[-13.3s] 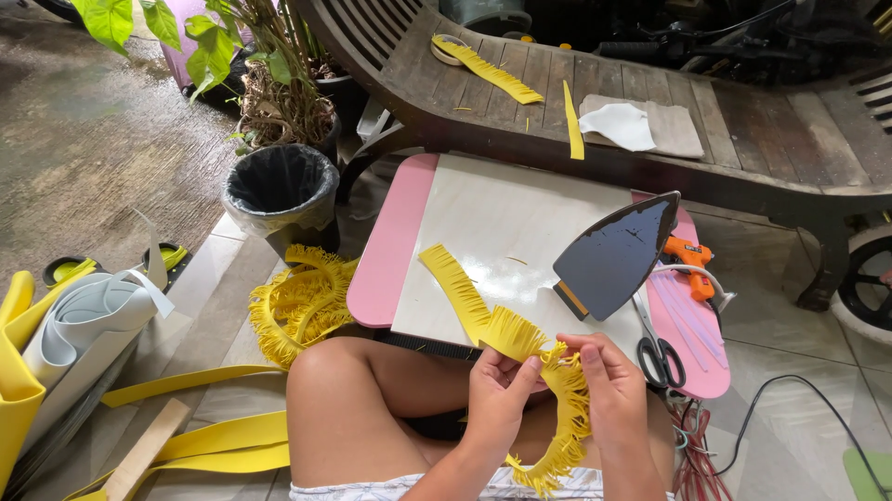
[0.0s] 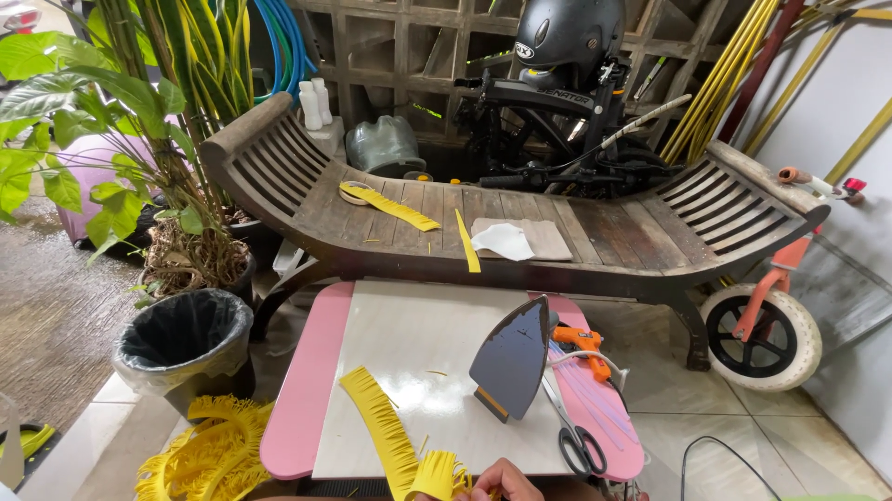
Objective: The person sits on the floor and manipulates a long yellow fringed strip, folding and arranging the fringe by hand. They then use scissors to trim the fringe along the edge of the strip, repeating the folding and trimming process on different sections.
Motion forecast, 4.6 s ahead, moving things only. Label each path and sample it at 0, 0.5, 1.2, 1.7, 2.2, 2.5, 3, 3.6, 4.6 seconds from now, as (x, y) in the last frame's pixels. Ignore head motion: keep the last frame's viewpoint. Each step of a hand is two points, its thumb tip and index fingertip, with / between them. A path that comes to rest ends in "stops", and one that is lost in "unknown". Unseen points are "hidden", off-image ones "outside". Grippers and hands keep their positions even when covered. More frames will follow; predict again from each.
long yellow fringed strip: (433, 473) (434, 476) (440, 452) (436, 464) (452, 474) (444, 475) (427, 477) (445, 471) (446, 474)
right hand: (471, 486)/(479, 493) (487, 488)/(478, 488) outside/(487, 463) outside/(475, 469) (480, 496)/(485, 482) outside/(466, 489) outside/(502, 488) outside/(483, 476) outside/(481, 488)

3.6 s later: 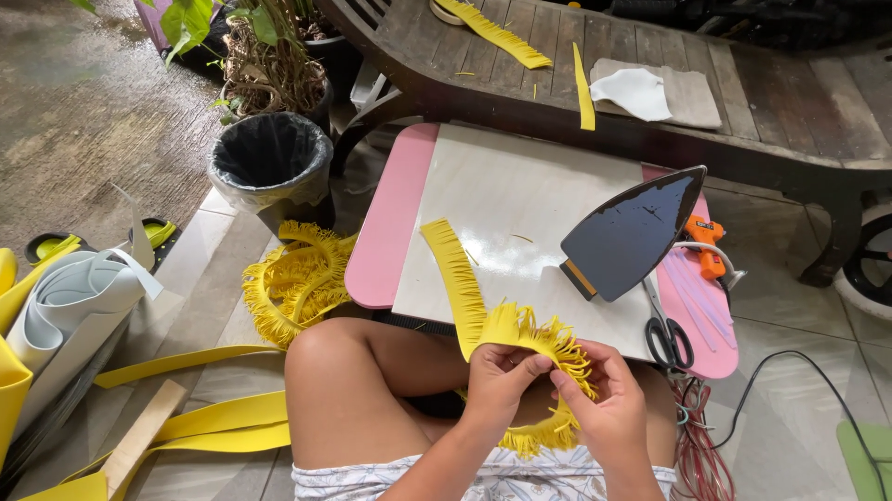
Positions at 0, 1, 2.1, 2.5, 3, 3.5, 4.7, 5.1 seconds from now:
long yellow fringed strip: (532, 334) (533, 338) (529, 356) (510, 338) (527, 325) (508, 355) (517, 353) (515, 352)
left hand: (546, 363)/(544, 349) (524, 345)/(530, 332) (558, 374)/(554, 356) (522, 339)/(517, 327) (532, 360)/(535, 348) (540, 373)/(537, 352) (550, 370)/(551, 358) (537, 360)/(534, 351)
right hand: (558, 382)/(571, 347) (554, 394)/(567, 357) (571, 380)/(590, 348) (532, 403)/(551, 345) (548, 389)/(565, 354) (547, 395)/(561, 366) (560, 380)/(581, 350) (547, 392)/(558, 353)

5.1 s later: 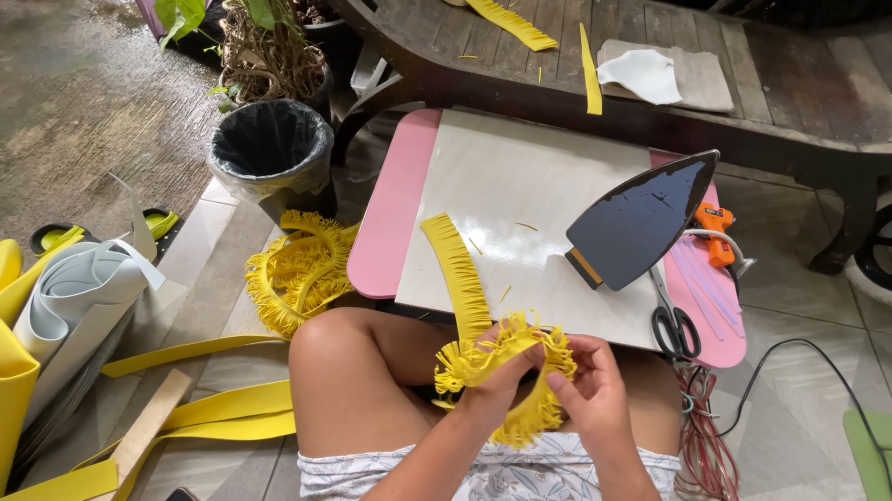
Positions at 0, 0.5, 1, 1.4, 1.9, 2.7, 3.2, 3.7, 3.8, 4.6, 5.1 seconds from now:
long yellow fringed strip: (519, 341) (525, 329) (501, 334) (570, 362) (573, 353) (560, 350) (559, 356) (564, 359) (564, 359) (564, 324) (547, 290)
left hand: (542, 350)/(538, 340) (504, 325)/(516, 303) (489, 344)/(485, 361) (576, 396)/(577, 427) (565, 372)/(561, 351) (551, 362)/(552, 353) (552, 359)/(559, 357) (557, 365)/(563, 358) (558, 365)/(562, 358) (536, 299)/(535, 291) (467, 212)/(474, 201)
right hand: (551, 381)/(563, 342) (575, 381)/(574, 364) (591, 390)/(567, 376) (612, 378)/(563, 358) (578, 382)/(578, 355) (557, 382)/(568, 352) (574, 373)/(579, 358) (589, 372)/(593, 349) (593, 377)/(599, 354) (633, 349)/(586, 328) (621, 446)/(616, 403)

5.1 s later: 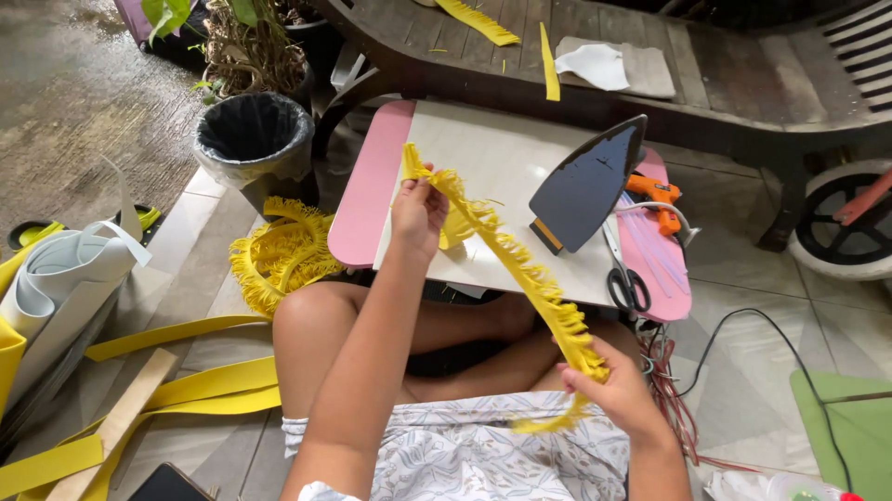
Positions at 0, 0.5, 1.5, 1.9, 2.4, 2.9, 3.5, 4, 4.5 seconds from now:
long yellow fringed strip: (499, 244) (515, 261) (494, 275) (514, 264) (515, 235) (520, 215) (522, 230) (541, 230) (549, 226)
left hand: (423, 176)/(430, 166) (411, 166)/(423, 147) (487, 218)/(472, 202) (503, 219)/(494, 204) (520, 231)/(505, 203) (524, 224)/(514, 202) (526, 239)/(519, 224) (470, 203)/(474, 206) (469, 201)/(473, 201)
right hand: (569, 378)/(565, 343) (698, 402)/(704, 388) (657, 426)/(649, 396) (636, 413)/(627, 394) (610, 382)/(605, 376) (534, 233)/(539, 217) (525, 257)/(531, 244) (561, 264)/(562, 255) (569, 258)/(569, 247)

